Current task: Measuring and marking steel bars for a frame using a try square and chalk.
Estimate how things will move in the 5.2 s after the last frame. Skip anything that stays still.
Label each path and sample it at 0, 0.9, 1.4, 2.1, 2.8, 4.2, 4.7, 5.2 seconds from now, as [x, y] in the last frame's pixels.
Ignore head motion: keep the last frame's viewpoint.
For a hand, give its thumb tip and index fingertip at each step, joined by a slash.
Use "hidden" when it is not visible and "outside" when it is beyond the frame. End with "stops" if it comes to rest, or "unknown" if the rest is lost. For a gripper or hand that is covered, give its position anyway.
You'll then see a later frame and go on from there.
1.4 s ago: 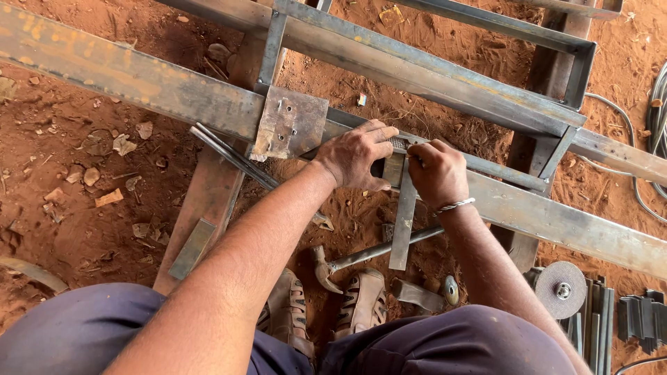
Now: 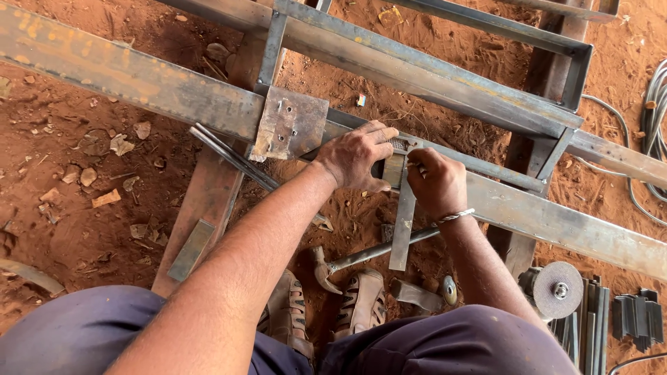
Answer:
steel try square: [406, 193] [401, 205] [412, 175] [437, 203] [523, 240] [519, 281] stops
small marked steel block: [395, 162] [395, 162] [395, 162] [395, 162] [395, 162] [372, 150] [315, 144] [257, 138]
left hand: [383, 188]/[387, 154] [384, 191]/[396, 149] [386, 190]/[389, 154] [388, 154]/[399, 155] [410, 144]/[418, 143] [394, 141]/[381, 126] [155, 168]/[145, 158] [125, 192]/[120, 186]
right hand: [411, 161]/[411, 159] [407, 160]/[407, 162] [399, 183]/[407, 194] [427, 241]/[417, 247] [477, 273]/[470, 275] [524, 305]/[505, 307] [541, 348]/[521, 346] [522, 325]/[501, 328]

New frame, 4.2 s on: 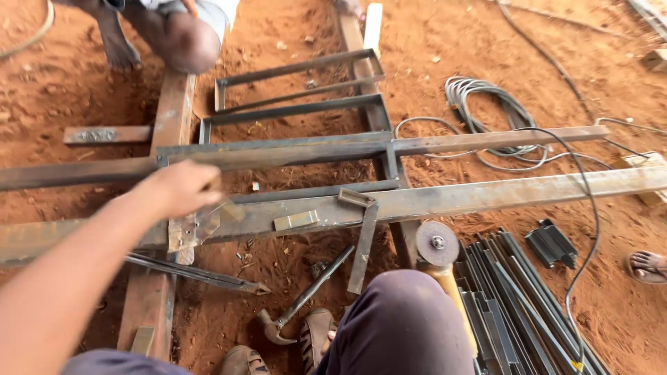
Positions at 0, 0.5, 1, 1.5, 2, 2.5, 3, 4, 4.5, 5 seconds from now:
small marked steel block: [226, 210] [187, 226] [144, 243] [95, 262] [90, 263] [103, 245] stops
small steel block: [143, 342] [143, 342] [143, 342] [143, 342] [143, 342] [139, 357] [86, 245] [286, 211] stops
left hand: [217, 196]/[206, 192] [69, 306]/[61, 303] [56, 343]/[52, 342] [67, 284]/[71, 282] [78, 284]/[85, 284] [138, 374]/[117, 366] [79, 276]/[64, 267] [273, 241]/[270, 207] [272, 244]/[265, 210] [280, 220]/[267, 193]
right hand: [421, 261]/[413, 271] [452, 286]/[442, 295] [411, 273]/[404, 286] [385, 267]/[379, 282] [339, 208]/[348, 213] [323, 205]/[337, 205] [323, 191]/[332, 189] [307, 230]/[311, 207] [308, 227]/[310, 213] [348, 209]/[362, 191]

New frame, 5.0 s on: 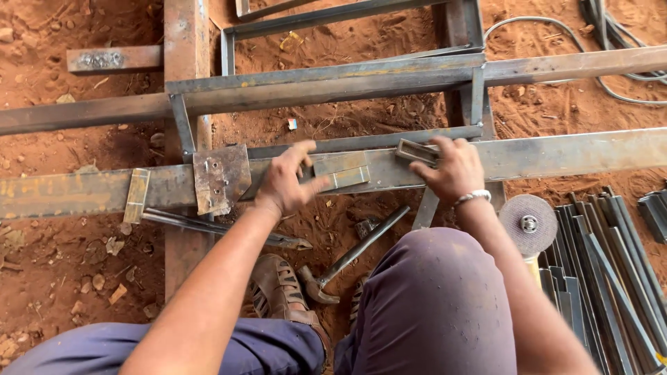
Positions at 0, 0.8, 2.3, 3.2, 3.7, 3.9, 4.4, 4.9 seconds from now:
steel try square: [430, 193] [553, 132] [386, 178] [387, 184] stops
small steel block: [339, 162] [519, 216] [353, 167] stops
left hand: [330, 178]/[315, 140] [545, 195]/[519, 199] [347, 153]/[350, 133] [344, 158]/[346, 151] [352, 161]/[343, 154] [355, 160]/[340, 155] [353, 163]/[339, 155] [348, 160]/[340, 157]
right hand: [418, 160]/[440, 137] [529, 170]/[543, 172] [385, 200]/[397, 197] [389, 201]/[392, 205] stops

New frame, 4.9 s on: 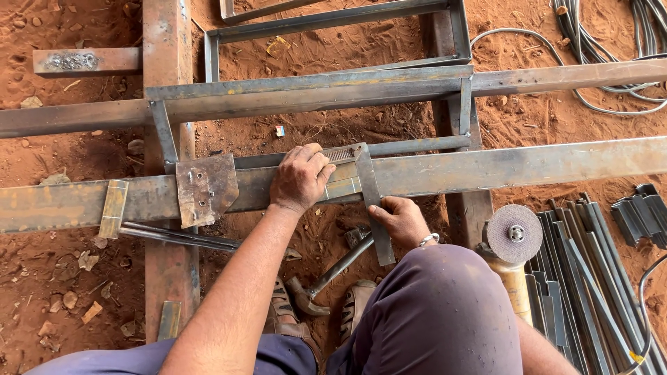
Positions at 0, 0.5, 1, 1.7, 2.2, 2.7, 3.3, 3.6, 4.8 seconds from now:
steel try square: [369, 191] [369, 191] [369, 188] [368, 189] [368, 186] [358, 195] stops
left hand: [334, 168]/[326, 164] [342, 203]/[323, 161] [336, 202]/[325, 158] [338, 204]/[324, 157] [341, 191]/[318, 145] [336, 210]/[316, 147] [333, 208]/[329, 165] stops
right hand: [372, 208]/[375, 212] [372, 209]/[377, 213] [373, 208]/[376, 211] [372, 208]/[374, 211] [375, 206]/[370, 210] [364, 215]/[359, 217] stops

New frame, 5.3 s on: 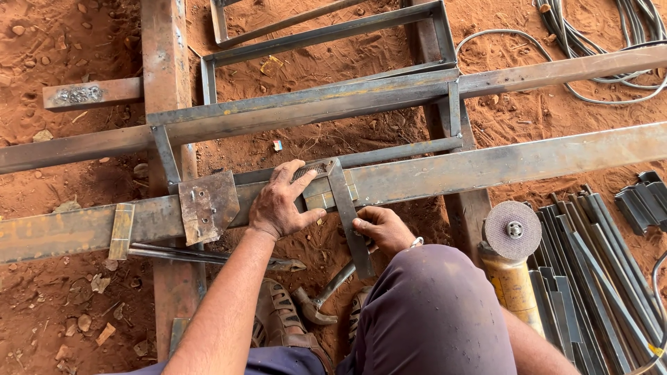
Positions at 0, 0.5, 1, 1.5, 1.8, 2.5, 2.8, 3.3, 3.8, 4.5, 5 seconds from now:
left hand: [323, 215]/[313, 173] [324, 216]/[314, 175] [326, 218]/[313, 178] [325, 220]/[313, 178] [324, 219]/[312, 178] [326, 218]/[313, 178] [327, 216]/[314, 177] [322, 215]/[313, 175] [304, 203]/[308, 161] [299, 177]/[304, 153] [292, 176]/[300, 155]
right hand: [355, 221]/[352, 225] [385, 194]/[378, 187] [352, 173]/[348, 167] [349, 174]/[344, 169] [349, 179]/[346, 177] [347, 171]/[343, 172] [347, 170]/[344, 166] [368, 210]/[364, 209] [480, 138]/[462, 137] [366, 233]/[376, 231] [364, 248]/[368, 248]

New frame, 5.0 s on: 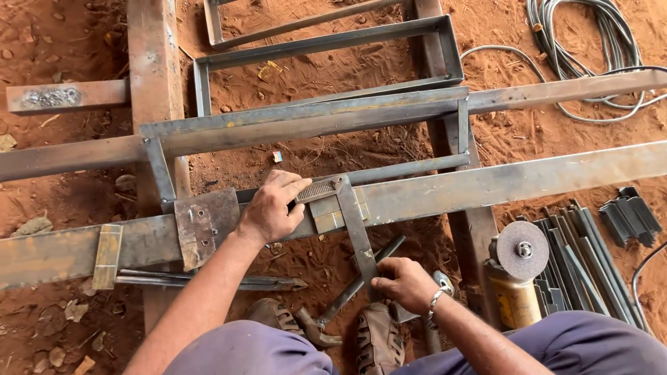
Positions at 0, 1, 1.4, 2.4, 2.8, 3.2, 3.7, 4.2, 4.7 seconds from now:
steel try square: [353, 222] [351, 224] [351, 226] [351, 227] [350, 229] [348, 228] [350, 233] [351, 239] [351, 241]
right hand: [374, 281]/[376, 280] [369, 285]/[374, 283] [369, 284]/[374, 283] [405, 265]/[397, 264] [361, 230]/[358, 223] [346, 218]/[339, 214] [339, 212]/[336, 210] [337, 209]/[331, 211] [333, 205]/[327, 204]

